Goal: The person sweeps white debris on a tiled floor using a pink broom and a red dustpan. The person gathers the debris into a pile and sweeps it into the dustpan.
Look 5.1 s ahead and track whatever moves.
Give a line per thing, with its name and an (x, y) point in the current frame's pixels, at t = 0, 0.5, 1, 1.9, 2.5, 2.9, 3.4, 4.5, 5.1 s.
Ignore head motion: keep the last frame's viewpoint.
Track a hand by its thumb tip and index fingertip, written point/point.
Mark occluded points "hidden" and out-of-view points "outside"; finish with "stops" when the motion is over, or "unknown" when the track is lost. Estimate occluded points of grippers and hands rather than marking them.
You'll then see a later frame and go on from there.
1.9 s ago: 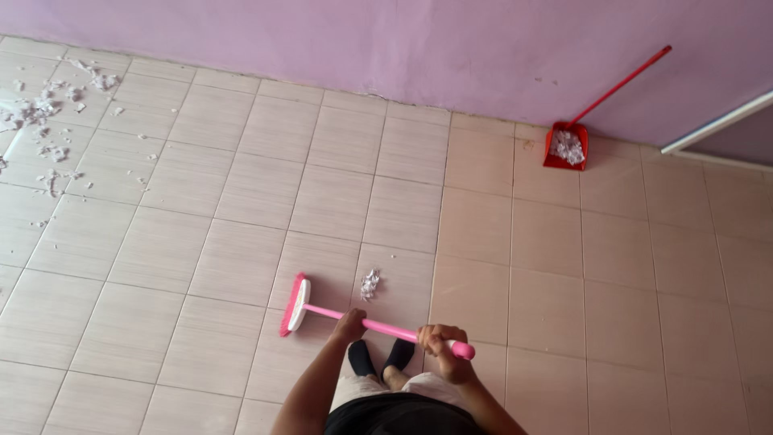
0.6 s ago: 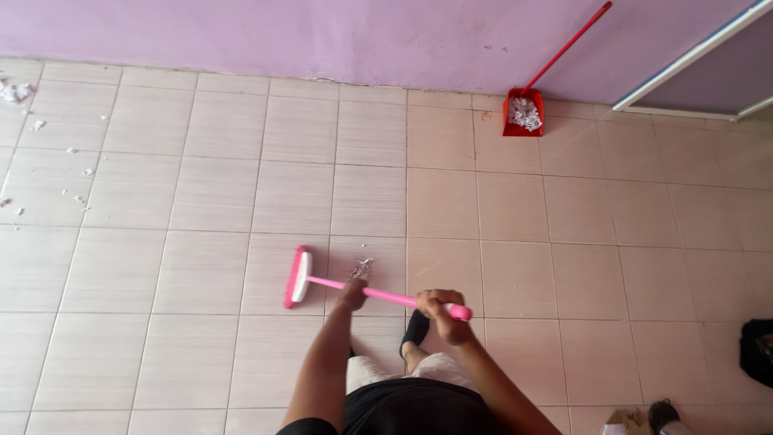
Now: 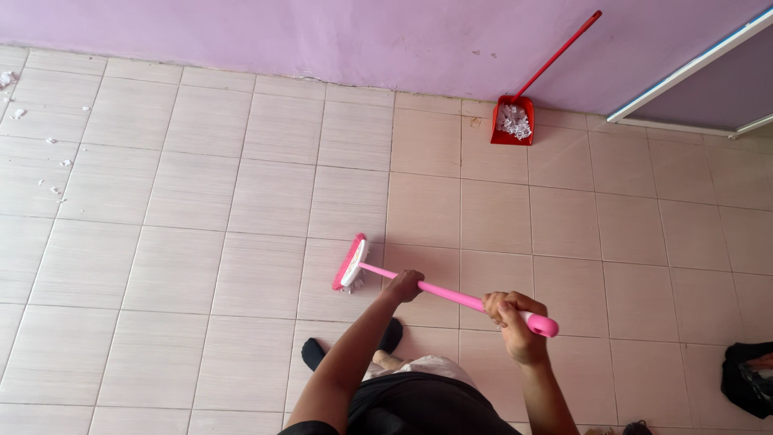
pink broom: (428, 288) (405, 268) (463, 278) (330, 295) (440, 317) (400, 310) (436, 300) (439, 287) (506, 284)
small pile of white paper scraps: (356, 280) (360, 275) (360, 275) (360, 275) (376, 276) (387, 269) stops
left hand: (425, 285)/(421, 284) (396, 265)/(394, 264) (458, 271)/(452, 274) (329, 286)/(329, 287) (439, 304)/(432, 306) (396, 305)/(390, 306) (425, 297)/(422, 298) (420, 290)/(416, 290) (488, 282)/(483, 281)
right hand: (501, 301)/(508, 321) (470, 290)/(478, 305) (531, 303)/(539, 320) (391, 289)/(401, 303) (528, 352)/(524, 368) (515, 324)/(514, 336) (515, 314)/(519, 325) (545, 281)/(537, 298) (607, 324)/(596, 333)

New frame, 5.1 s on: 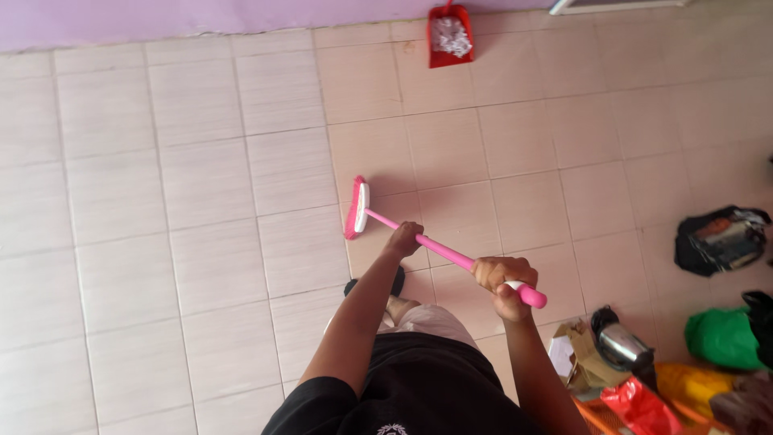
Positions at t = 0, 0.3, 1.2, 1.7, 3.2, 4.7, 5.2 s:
pink broom: (430, 244) (444, 249) (485, 184) (504, 177) (458, 224) (570, 208) (602, 187)
small pile of white paper scraps: (339, 235) (339, 235) (394, 215) (422, 162) (422, 162) (422, 162) (450, 160)
left hand: (426, 236)/(421, 236) (428, 246)/(423, 245) (463, 184)/(457, 186) (469, 187)/(464, 190) (438, 229)/(432, 229) (532, 209)/(522, 215) (551, 187)/(542, 191)
right hand: (505, 286)/(503, 292) (570, 287)/(550, 296) (570, 184)/(574, 195) (653, 150)/(641, 171) (566, 195)/(565, 214) (698, 183)/(695, 196) outside/(766, 207)

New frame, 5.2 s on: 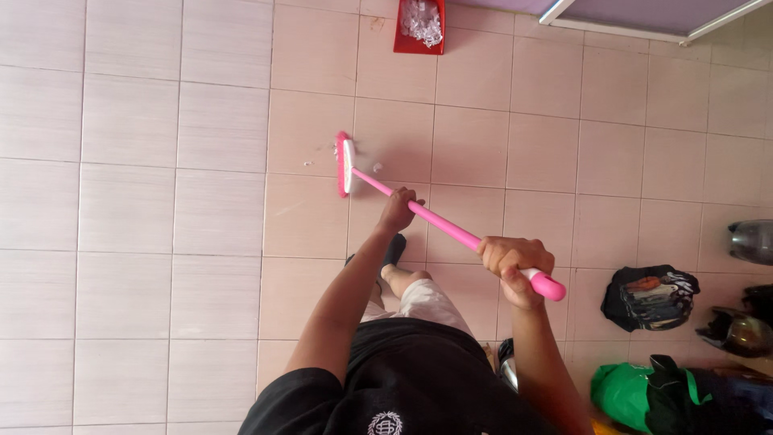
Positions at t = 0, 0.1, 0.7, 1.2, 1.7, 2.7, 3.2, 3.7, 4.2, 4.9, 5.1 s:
pink broom: (428, 215) (424, 219) (373, 190) (469, 128) (446, 153) (467, 205) (449, 214) (492, 110) (470, 236) (513, 226) (534, 206)
small pile of white paper scraps: (343, 151) (344, 143) (344, 143) (390, 116) (380, 141) stops
left hand: (422, 204)/(412, 206) (412, 207)/(402, 209) (370, 192)/(364, 189) (456, 136)/(449, 138) (423, 163)/(417, 170) (439, 198)/(435, 204) (432, 211)/(427, 217) (464, 111)/(459, 122) (441, 234)/(441, 238) (476, 205)/(472, 208) (491, 190)/(486, 195)
right hand: (508, 270)/(511, 279) (518, 262)/(517, 275) (443, 191)/(450, 205) (567, 108)/(570, 125) (555, 99)/(564, 115) (593, 176)/(601, 184) (524, 174)/(536, 179) (612, 46)/(620, 55) (553, 169)/(564, 166) (626, 239)/(630, 232) (688, 212)/(693, 207)

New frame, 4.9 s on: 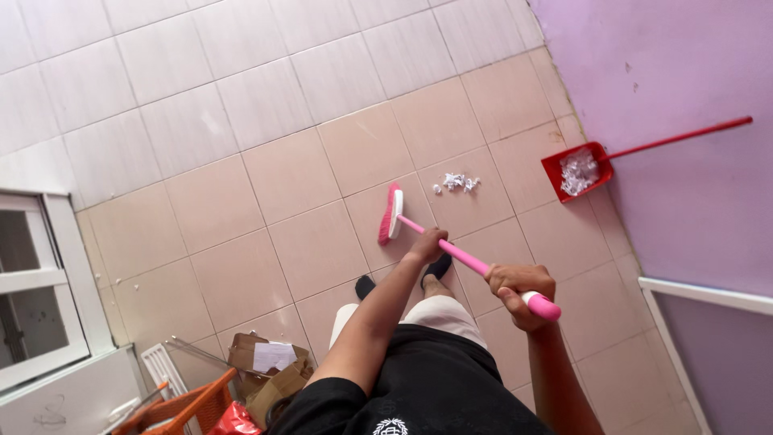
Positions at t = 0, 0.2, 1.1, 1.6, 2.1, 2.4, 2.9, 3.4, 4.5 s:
pink broom: (454, 251) (482, 261) (498, 243) (500, 215) (307, 264) (301, 258) (299, 216) (206, 223) outside
left hand: (451, 241)/(447, 241) (471, 250)/(464, 248) (481, 240)/(477, 239) (479, 215)/(475, 215) (315, 249)/(310, 255) (318, 240)/(316, 245) (320, 208)/(320, 208) (229, 221)/(229, 218) (63, 264)/(63, 264)
right hand: (504, 291)/(511, 297) (560, 323)/(567, 333) (590, 276)/(593, 283) (622, 216)/(622, 235) (357, 264)/(366, 272) (331, 261)/(339, 271) (320, 212)/(335, 229) (216, 194)/(225, 207) outside

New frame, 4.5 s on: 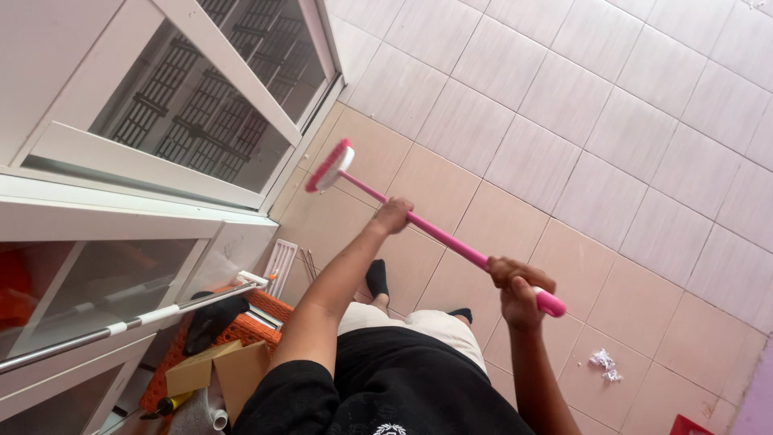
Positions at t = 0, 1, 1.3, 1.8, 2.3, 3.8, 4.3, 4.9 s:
pink broom: (423, 225) (416, 198) (387, 174) (414, 207) (393, 189) (419, 211) (442, 187) (420, 175)
left hand: (410, 215)/(409, 213) (412, 200)/(410, 199) (382, 178)/(381, 178) (417, 206)/(409, 207) (390, 190)/(381, 192) (421, 211)/(415, 211) (437, 192)/(433, 188) (420, 177)/(419, 174)
right hand: (517, 280)/(508, 290) (484, 237)/(481, 249) (461, 207)/(454, 218) (462, 235)/(465, 249) (471, 192)/(475, 211) (471, 234)/(464, 244) (523, 239)/(513, 248) (451, 190)/(440, 195)

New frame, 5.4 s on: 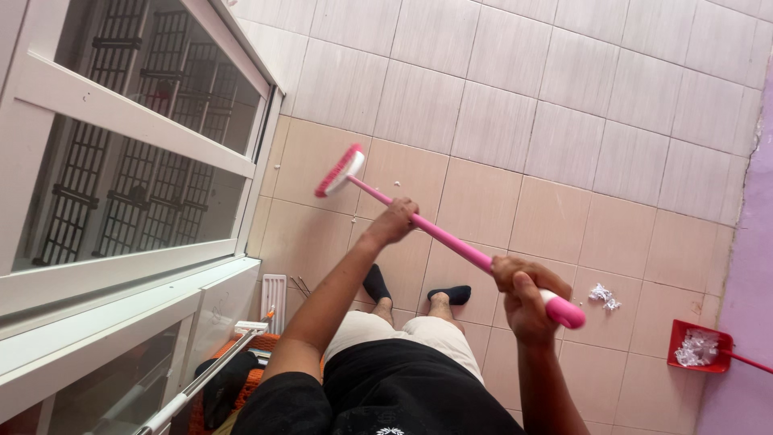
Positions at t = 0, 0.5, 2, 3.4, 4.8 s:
pink broom: (430, 228) (361, 215) (495, 277) (577, 335) (665, 389)
left hand: (418, 223)/(415, 217) (356, 211)/(353, 206) (477, 264)/(475, 262) (548, 318)/(544, 313) (615, 360)/(610, 353)
right hand: (523, 278)/(509, 288) (421, 241)/(419, 254) (586, 351)/(571, 362) (680, 402)/(663, 409) outside

